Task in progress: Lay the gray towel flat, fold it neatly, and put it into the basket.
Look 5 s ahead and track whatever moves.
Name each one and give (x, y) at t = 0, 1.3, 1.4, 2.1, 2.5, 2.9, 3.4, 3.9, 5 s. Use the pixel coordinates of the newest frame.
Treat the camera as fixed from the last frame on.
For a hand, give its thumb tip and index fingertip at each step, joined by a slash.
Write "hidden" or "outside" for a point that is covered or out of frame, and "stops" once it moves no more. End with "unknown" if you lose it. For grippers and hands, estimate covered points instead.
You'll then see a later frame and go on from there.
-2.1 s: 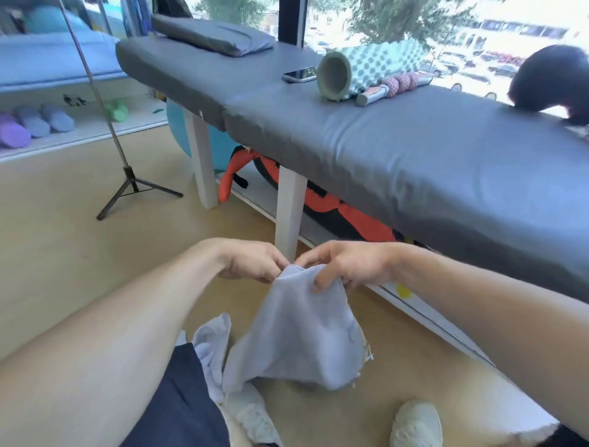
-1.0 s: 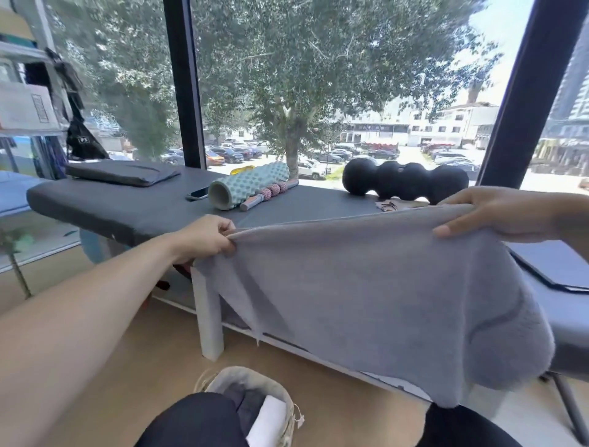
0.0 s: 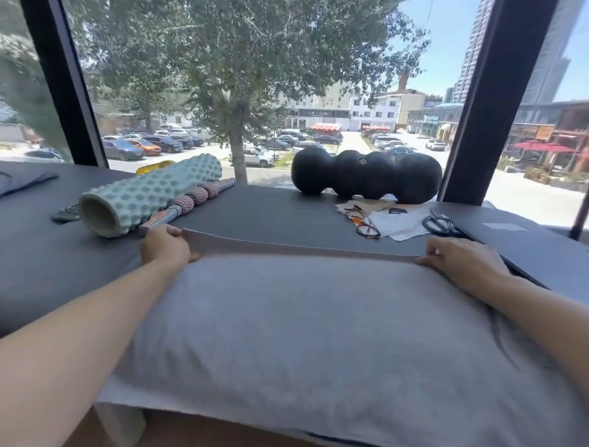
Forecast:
gray towel: (322, 327) (319, 317) (321, 316) (320, 320) (310, 313) (353, 319) (345, 338) (321, 315) (274, 330)
left hand: (176, 239)/(182, 236) (240, 247)/(230, 234) (240, 248)/(230, 235) (419, 302)/(419, 276) outside/(577, 397) unknown
right hand: (416, 255)/(437, 261) (376, 265)/(374, 247) (403, 265)/(402, 248) (472, 261)/(484, 266) (472, 259)/(490, 271) (533, 244)/(554, 253) (465, 168)/(467, 176) (299, 170)/(295, 182) (235, 239)/(240, 243)

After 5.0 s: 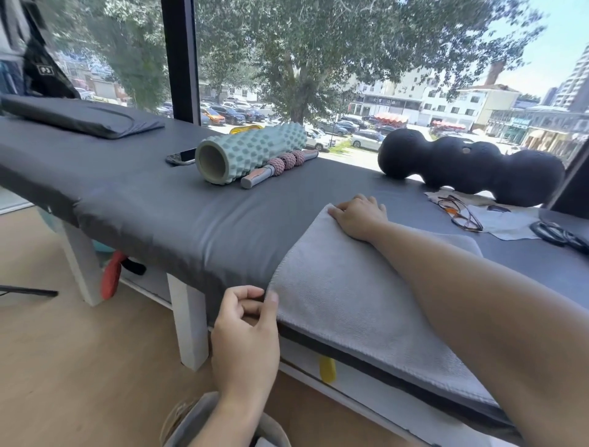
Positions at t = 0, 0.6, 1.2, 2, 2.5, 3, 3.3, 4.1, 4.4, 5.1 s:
gray towel: (368, 295) (384, 285) (403, 286) (462, 306) (434, 314) (442, 319) (438, 310) (431, 301) (445, 304) (533, 346)
left hand: (271, 288)/(263, 294) (494, 428)/(470, 338) (555, 401)/(555, 390) (501, 328)/(483, 369) (386, 326)/(380, 358) (425, 318)/(419, 300) (475, 379)/(429, 307) (472, 408)/(443, 320) (420, 364)/(435, 327) (512, 398)/(479, 351)
right hand: (331, 204)/(331, 210) (425, 234)/(428, 238) (485, 248)/(498, 249) (456, 195)/(456, 194) (414, 218)/(411, 220) (397, 209)/(403, 226) (385, 231)/(381, 225) (443, 251)/(435, 238) (497, 299)/(440, 273) outside/(572, 363)

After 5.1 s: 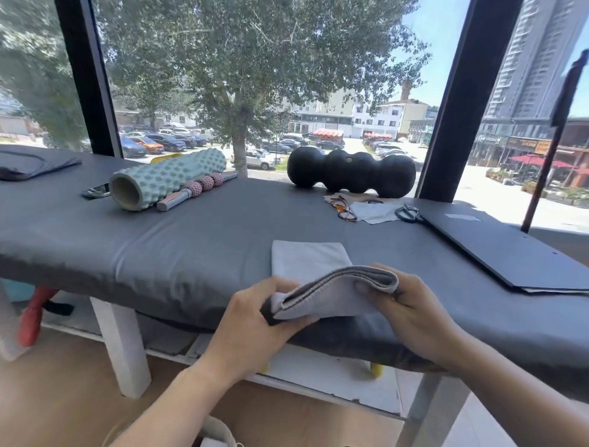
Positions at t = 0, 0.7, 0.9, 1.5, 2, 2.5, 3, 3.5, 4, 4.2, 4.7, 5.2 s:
gray towel: (322, 279) (318, 270) (317, 268) (311, 267) (312, 277) (310, 278) (314, 265) (318, 256) (316, 264) (317, 263) (312, 266) (308, 273)
left hand: (313, 314)/(302, 292) (289, 250)/(283, 251) (289, 248)/(284, 246) (282, 231)/(275, 205) (302, 255)/(299, 240) (301, 258)/(295, 239) (302, 284)/(304, 255) (298, 238)/(286, 260) (297, 250)/(274, 256) (303, 256)/(286, 261) (307, 295)/(299, 255) (308, 279)/(310, 259)
right hand: (355, 281)/(343, 284) (338, 260)/(348, 244) (337, 256)/(344, 241) (334, 243)/(337, 231) (308, 254)/(314, 238) (307, 256)/(316, 238) (336, 290)/(322, 260) (340, 244)/(344, 254) (332, 257)/(353, 266) (339, 265)/(345, 265) (319, 291)/(314, 250) (311, 286)/(328, 259)

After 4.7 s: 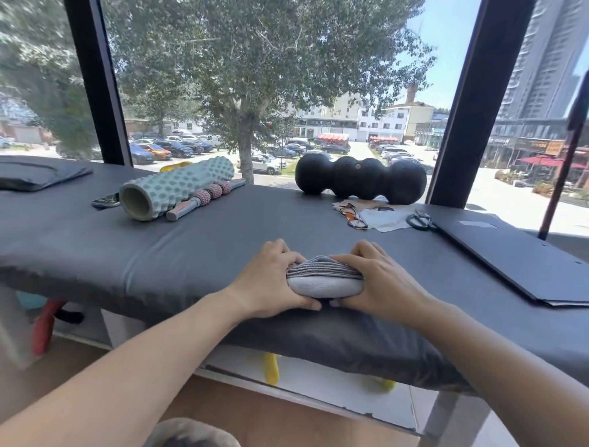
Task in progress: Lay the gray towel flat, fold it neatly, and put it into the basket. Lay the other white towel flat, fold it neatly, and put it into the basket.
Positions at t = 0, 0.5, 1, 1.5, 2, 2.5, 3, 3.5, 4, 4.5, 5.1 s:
gray towel: (324, 278) (321, 286) (244, 363) (170, 444) outside outside outside outside outside outside outside
left hand: (319, 308)/(311, 267) (321, 293)/(323, 272) (228, 330)/(223, 326) (164, 401)/(165, 390) (140, 419)/(134, 405) (134, 420)/(128, 408) (130, 422)/(125, 412) (120, 436)/(114, 428) (97, 432)/(96, 425) outside outside
right hand: (331, 304)/(325, 261) (324, 300)/(341, 271) (244, 373)/(263, 352) (158, 440)/(164, 436) outside outside outside/(173, 436) outside/(172, 438) outside/(152, 436) outside outside

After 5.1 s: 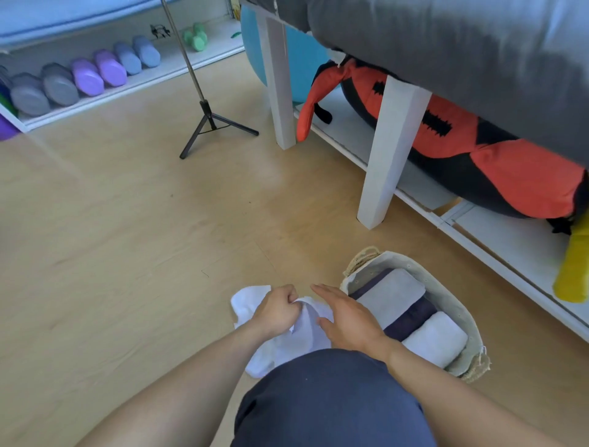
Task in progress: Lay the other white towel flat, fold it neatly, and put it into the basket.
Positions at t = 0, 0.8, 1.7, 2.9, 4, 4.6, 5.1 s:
white towel: (283, 332) outside hidden hidden hidden outside outside
left hand: (294, 305)/(289, 305) outside unknown
right hand: (319, 314)/(314, 283) outside unknown

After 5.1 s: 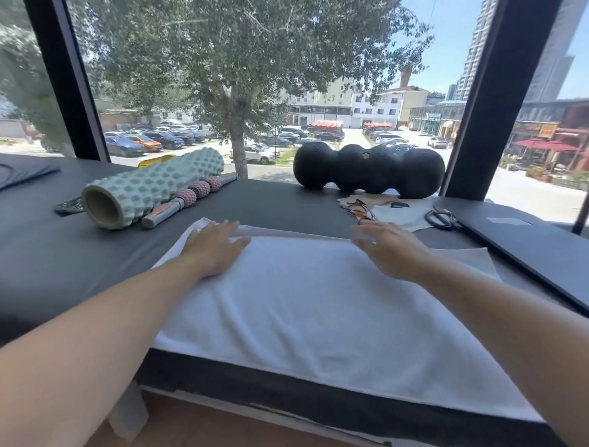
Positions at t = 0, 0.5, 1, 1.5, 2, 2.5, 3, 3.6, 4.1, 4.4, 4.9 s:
white towel: (327, 304) (317, 305) (335, 304) (314, 298) (356, 317) (300, 323) (288, 310) (254, 316) (262, 312) (255, 311) (247, 314)
left hand: (246, 236)/(236, 220) (237, 235)/(212, 226) (232, 219)/(218, 209) outside/(548, 378) unknown
right hand: (360, 238)/(355, 232) (347, 255)/(345, 240) (458, 239)/(450, 247) (477, 252)/(489, 263) (556, 237)/(573, 238) (368, 170)/(373, 176) (261, 191)/(259, 194) (237, 212)/(235, 226) (232, 229)/(244, 234) (230, 212)/(237, 219) (222, 234)/(229, 240)

